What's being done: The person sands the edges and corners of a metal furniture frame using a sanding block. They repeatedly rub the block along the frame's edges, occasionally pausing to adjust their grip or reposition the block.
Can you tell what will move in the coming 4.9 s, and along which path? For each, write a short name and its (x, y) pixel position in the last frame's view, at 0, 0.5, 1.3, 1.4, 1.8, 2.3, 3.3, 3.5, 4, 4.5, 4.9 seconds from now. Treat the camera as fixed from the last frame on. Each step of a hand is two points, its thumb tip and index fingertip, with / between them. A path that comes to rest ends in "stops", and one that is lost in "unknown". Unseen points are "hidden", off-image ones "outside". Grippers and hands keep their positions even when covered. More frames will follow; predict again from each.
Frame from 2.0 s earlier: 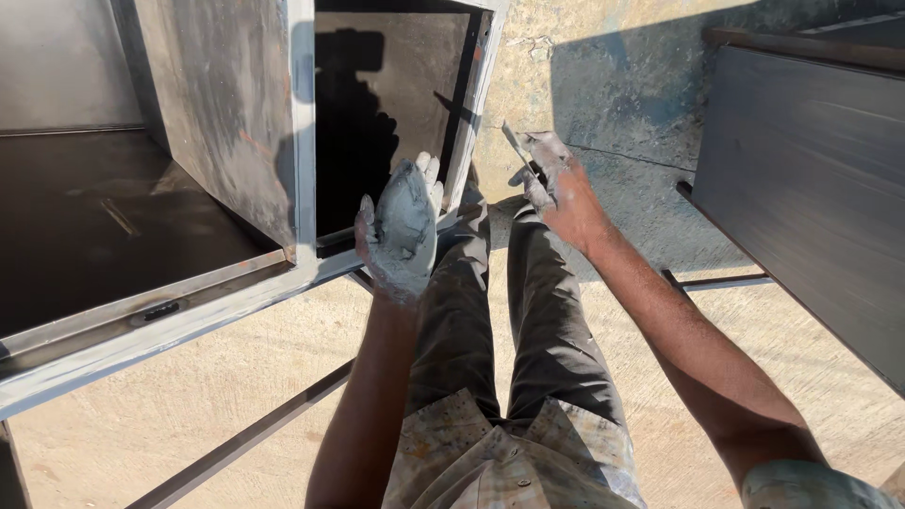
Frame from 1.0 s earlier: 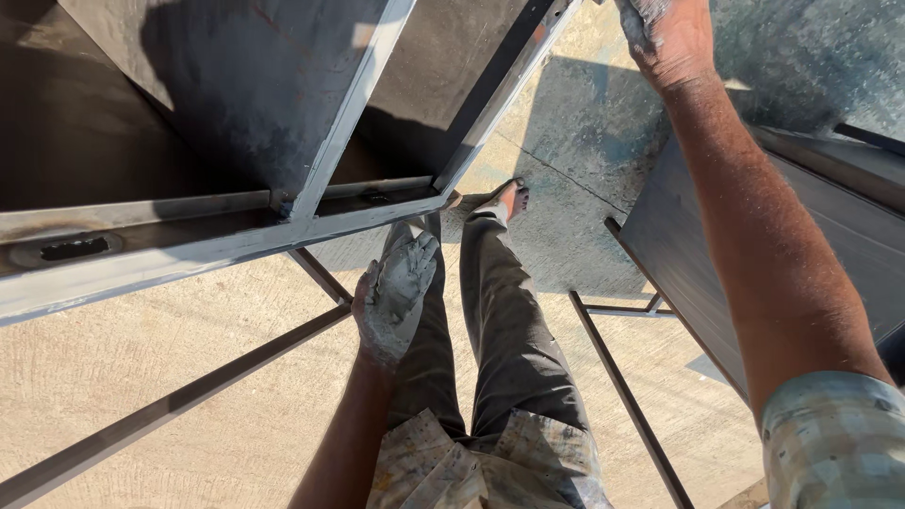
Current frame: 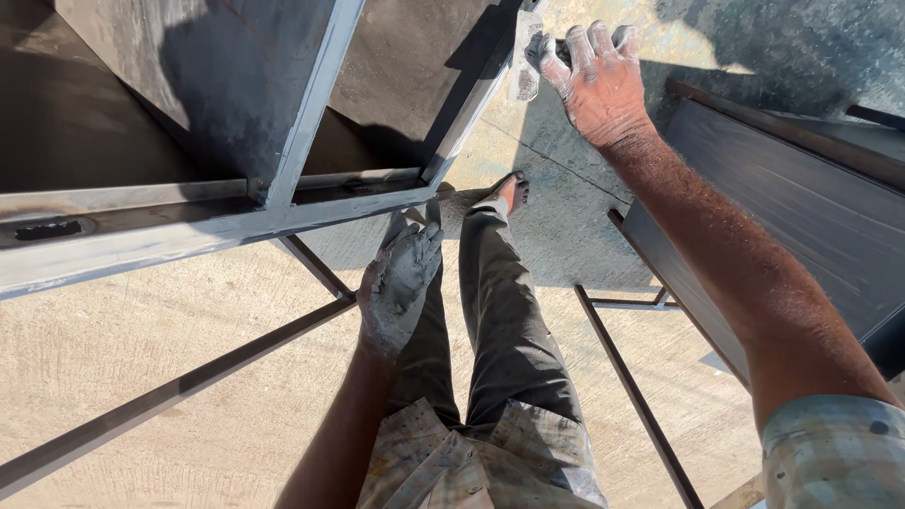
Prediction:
metal putty knife: (529, 59) (517, 68) (550, 245) (558, 247) (543, 242) (542, 242) (525, 34) (521, 37) (502, 74) (475, 120) (474, 152)
lump of grey putty: (404, 277) (390, 282) (473, 246) (499, 245) (520, 221) (549, 190) hidden hidden hidden hidden (462, 240)
left hand: (376, 261)/(415, 236) (356, 264)/(399, 235) (468, 237)/(489, 206) (492, 223)/(520, 200) (542, 177)/(543, 165) (531, 158)/(564, 158) (486, 224)/(478, 219) (484, 223)/(480, 221) (481, 226)/(477, 224) (480, 234)/(477, 232) (457, 220)/(473, 214)
right hand: (555, 96)/(543, 71) (542, 86)/(545, 64) (544, 259)/(536, 240) (562, 262)/(553, 243) (563, 255)/(541, 240) (550, 273)/(554, 238) (543, 71)/(556, 47) (545, 69)/(554, 39) (523, 127)/(515, 88) (495, 176)/(485, 143) (490, 189)/(482, 161)

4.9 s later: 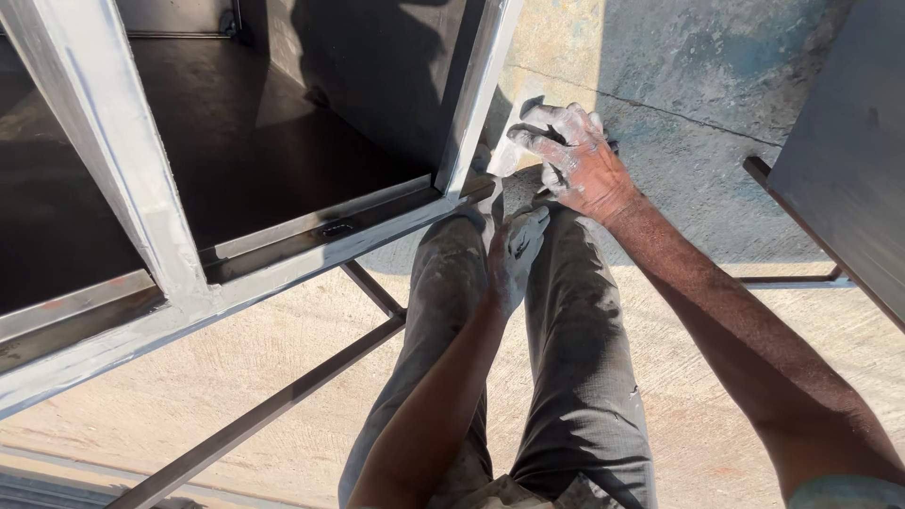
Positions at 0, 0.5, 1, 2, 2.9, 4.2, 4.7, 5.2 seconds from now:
metal putty knife: (515, 139) (571, 231) (495, 199) (480, 181) (505, 114) (571, 236) outside outside
lump of grey putty: (520, 249) (532, 245) hidden hidden hidden (522, 198) (535, 199) (536, 201)
left hand: (509, 227)/(533, 213) (509, 228)/(542, 211) (504, 233)/(516, 222) (508, 233)/(524, 223) (522, 222)/(532, 224) (499, 186)/(529, 154) (516, 173)/(545, 149) (518, 175)/(545, 154)
right hand: (545, 183)/(527, 149) (589, 293)/(579, 277) (530, 238)/(517, 206) (515, 222)/(495, 211) (567, 155)/(538, 122) (611, 253)/(581, 214) outside outside

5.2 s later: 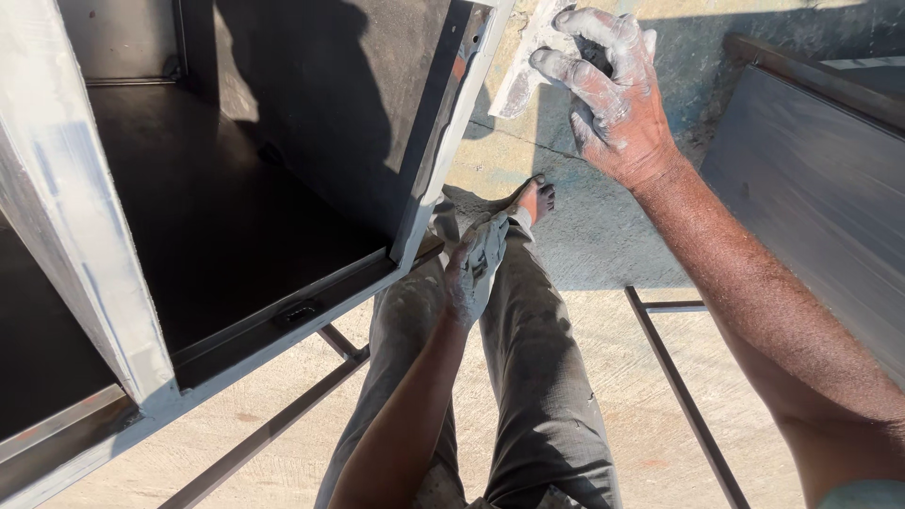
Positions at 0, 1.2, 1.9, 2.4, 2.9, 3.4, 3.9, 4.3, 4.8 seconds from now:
metal putty knife: (529, 62) (533, 71) (499, 133) (527, 99) (559, 77) (425, 289) (524, 84) (433, 289) (574, 78)
lump of grey putty: (484, 260) (485, 264) (394, 327) (373, 343) (380, 369) (372, 345) (362, 414) (383, 397) (371, 428)
left hand: (467, 238)/(491, 217) (467, 245)/(495, 219) (341, 323)/(382, 293) (324, 342)/(373, 285) (337, 367)/(381, 313) (329, 336)/(364, 278) (323, 396)/(356, 341) (346, 373)/(373, 337) (323, 418)/(376, 352)
right hand: (584, 106)/(547, 69) (579, 145)/(548, 98) (536, 215)/(500, 169) (573, 152)/(532, 105) (561, 103)/(564, 76) (478, 336)/(465, 303) (532, 123)/(547, 86) (461, 350)/(457, 322) (574, 111)/(570, 89)

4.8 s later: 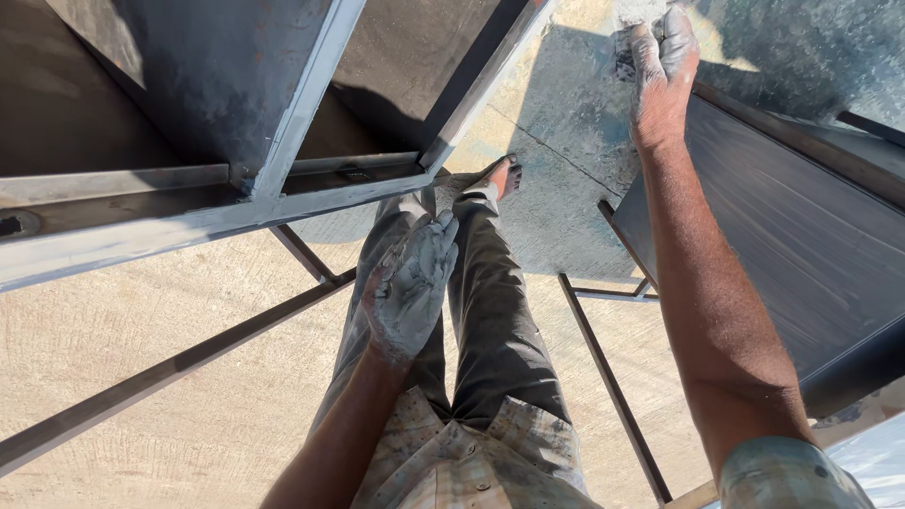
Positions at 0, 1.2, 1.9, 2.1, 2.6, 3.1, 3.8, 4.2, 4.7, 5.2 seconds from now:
metal putty knife: (641, 14) (705, 395) outside outside outside outside outside outside outside outside
lump of grey putty: (420, 280) (612, 383) outside outside outside outside outside outside outside outside
left hand: (383, 262)/(429, 219) (627, 377)/(645, 327) outside/(691, 495) outside outside outside outside outside outside outside
right hand: (636, 38)/(632, 24) (728, 452)/(677, 390) outside outside outside outside outside outside outside outside

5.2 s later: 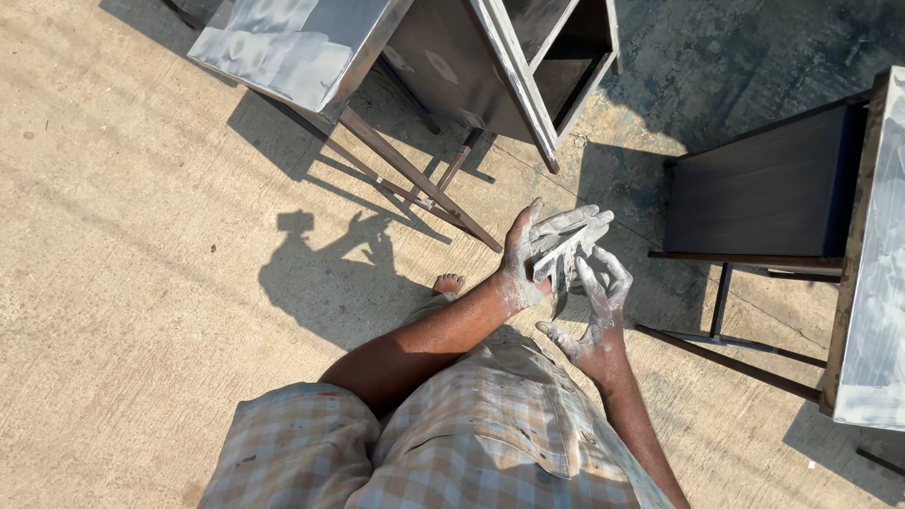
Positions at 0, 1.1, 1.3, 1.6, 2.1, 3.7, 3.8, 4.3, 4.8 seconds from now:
metal putty knife: (567, 257) (451, 285) (425, 224) (334, 214) (397, 64) (351, 159) (363, 185) (382, 300) (320, 253)
lump of grey putty: (553, 250) (438, 300) (409, 234) (263, 194) (135, 219) hidden hidden (383, 314) (292, 241)
left hand: (537, 204)/(592, 211) (430, 182)/(442, 166) (330, 200)/(394, 177) (189, 187)/(244, 126) (42, 188)/(109, 151) (341, 237)/(327, 194) (345, 214)/(364, 188) (285, 263)/(318, 219) (253, 242)/(307, 208)
right hand: (548, 319)/(581, 267) (491, 297)/(471, 276) (464, 262)/(433, 233) (385, 219)/(359, 198) (369, 97)/(382, 85) (370, 195)/(360, 170) (383, 212)/(374, 192) (417, 315)/(401, 297) (481, 243)/(496, 248)

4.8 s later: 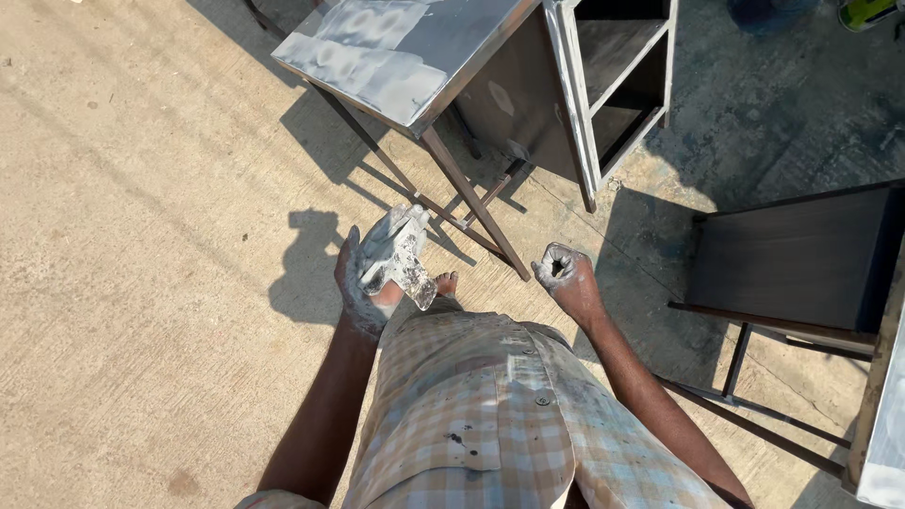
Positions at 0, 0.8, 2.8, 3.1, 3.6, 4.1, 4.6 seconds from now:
metal putty knife: (404, 260) (580, 219) hidden hidden hidden (336, 324) (304, 257)
lump of grey putty: (382, 246) (586, 200) hidden hidden hidden hidden hidden
left hand: (352, 242)/(396, 217) (603, 166)/(613, 191) (797, 233)/(767, 240) unknown
right hand: (538, 271)/(552, 278) (546, 451)/(548, 445) (762, 435)/(761, 429) (751, 416)/(752, 409) (641, 409)/(640, 401) (564, 284)/(559, 272) (507, 45)/(496, 55)

